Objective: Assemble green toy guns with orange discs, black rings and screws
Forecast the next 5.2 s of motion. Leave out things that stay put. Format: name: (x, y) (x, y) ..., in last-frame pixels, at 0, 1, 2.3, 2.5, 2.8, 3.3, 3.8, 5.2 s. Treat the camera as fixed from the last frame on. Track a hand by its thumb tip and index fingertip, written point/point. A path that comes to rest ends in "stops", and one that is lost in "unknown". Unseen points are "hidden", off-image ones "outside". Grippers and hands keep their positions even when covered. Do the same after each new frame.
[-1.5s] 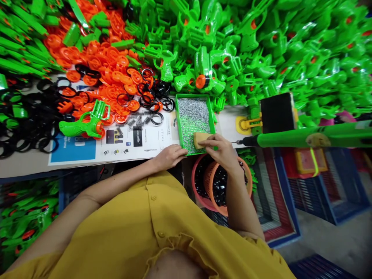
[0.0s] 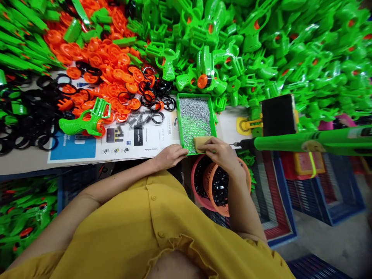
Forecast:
tan sponge block: (202, 144) (258, 131) (201, 137) (203, 125) (200, 114) (187, 122) (196, 106) (218, 105)
green screw tray: (196, 122) (207, 122) (197, 125) (197, 127) (197, 127) (198, 126) (198, 129) (200, 128)
left hand: (185, 156)/(187, 154) (202, 147)/(197, 147) (188, 158)/(186, 157) stops
right hand: (207, 149)/(198, 148) (254, 137)/(262, 129) (206, 142)/(199, 139) (204, 132)/(199, 128) (203, 118)/(195, 114) (191, 126)/(183, 124) (201, 112)/(196, 105) (223, 108)/(222, 97)

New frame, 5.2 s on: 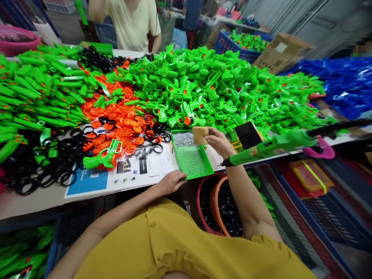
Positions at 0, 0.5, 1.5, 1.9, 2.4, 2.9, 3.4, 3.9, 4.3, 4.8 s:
green toy gun with orange cap: (188, 115) (188, 115) (188, 115) (188, 115) (192, 107) (179, 128) (167, 162) (164, 146) (150, 145) (152, 159)
left hand: (186, 181)/(186, 180) (186, 181)/(186, 179) (169, 202)/(162, 197) (139, 203)/(136, 199) (145, 199)/(142, 197) (148, 200)/(145, 197) (156, 181)/(157, 166) (163, 169)/(163, 148) (157, 157)/(157, 151) (147, 176)/(150, 158)

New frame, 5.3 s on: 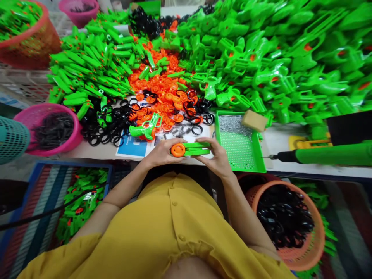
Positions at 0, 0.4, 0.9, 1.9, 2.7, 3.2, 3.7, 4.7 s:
green toy gun with orange cap: (188, 150) (188, 146) (184, 144) (175, 137) (145, 166) (83, 189) hidden hidden
left hand: (185, 159)/(186, 144) (182, 155)/(180, 141) (174, 150)/(175, 138) (169, 145)/(170, 129) (139, 183)/(142, 161) (89, 192)/(82, 188) (107, 175)/(105, 178) (142, 139)/(141, 126)
right hand: (192, 155)/(198, 141) (198, 152)/(203, 145) (205, 140)/(204, 132) (189, 155)/(184, 117) (157, 172)/(154, 159) (162, 180)/(154, 168) (174, 165)/(171, 153) (233, 102)/(234, 94)

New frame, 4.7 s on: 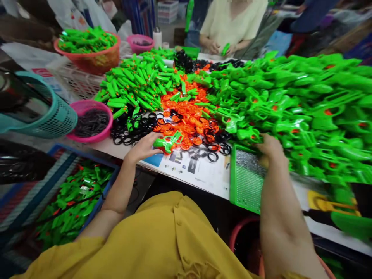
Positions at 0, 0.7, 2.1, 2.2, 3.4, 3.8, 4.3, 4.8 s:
green toy gun with orange disc: (167, 142) (172, 139) (192, 171) (191, 171) (199, 166) (197, 167) (194, 170) (180, 169)
black plastic ring: hidden hidden (210, 145) (210, 148) (198, 163) (197, 165) (194, 170) (177, 168)
left hand: (162, 151)/(164, 139) (166, 148)/(170, 138) (188, 174)/(195, 163) (187, 173)/(194, 165) (198, 172)/(200, 155) (197, 174)/(198, 158) (193, 177)/(196, 162) (178, 175)/(179, 163)
right hand: (251, 141)/(253, 134) (215, 150)/(212, 142) (213, 141)/(212, 142) (213, 144)/(212, 144) (196, 172)/(200, 154) (194, 171)/(198, 160) (193, 176)/(196, 165) (195, 178)/(198, 161)

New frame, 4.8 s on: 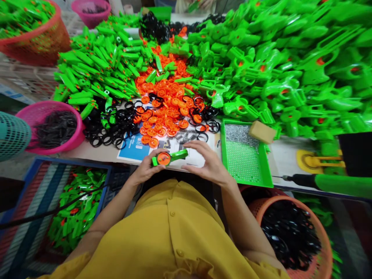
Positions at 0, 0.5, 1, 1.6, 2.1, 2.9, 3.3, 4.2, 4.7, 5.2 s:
green toy gun with orange disc: (169, 158) (132, 150) (129, 148) (162, 151) (182, 152) (178, 154) (169, 152) (177, 153) (171, 150) (175, 150)
green toy gun body: (212, 94) (212, 94) (212, 94) (212, 94) (212, 94) (212, 94) (212, 94) (218, 93) (251, 70) (184, 99)
black plastic ring: (164, 159) (128, 151) (124, 150) (157, 151) (178, 152) (174, 154) (165, 152) (172, 153) (166, 151) (170, 151)
left hand: (165, 166)/(166, 152) (131, 155)/(130, 145) (128, 154)/(127, 145) (159, 156)/(160, 146) (182, 158)/(183, 146) (176, 160)/(178, 147) (168, 159)/(168, 146) (174, 158)/(175, 146) (168, 155)/(169, 145) (172, 156)/(173, 144)
right hand: (183, 166)/(183, 147) (166, 144)/(166, 140) (152, 145)/(154, 137) (188, 132)/(190, 126) (208, 130)/(206, 126) (209, 129)/(207, 129) (206, 140)/(204, 139) (219, 99)/(230, 90) (246, 86)/(271, 67) (185, 106)/(190, 91)

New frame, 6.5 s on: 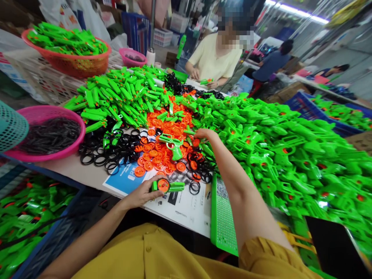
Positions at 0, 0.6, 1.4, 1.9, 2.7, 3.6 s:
narrow green plastic slide piece: hidden hidden hidden hidden (193, 136) (187, 201)
left hand: (164, 192)/(166, 179) (164, 192)/(167, 179) (165, 192)/(167, 178) (165, 194)/(168, 180) (163, 195)/(167, 180) (167, 202)/(169, 186)
right hand: (192, 139)/(194, 139) (200, 139)/(201, 133) (193, 139)/(196, 135) (197, 152)/(191, 147) (195, 140)/(192, 136) (189, 205)/(184, 194)

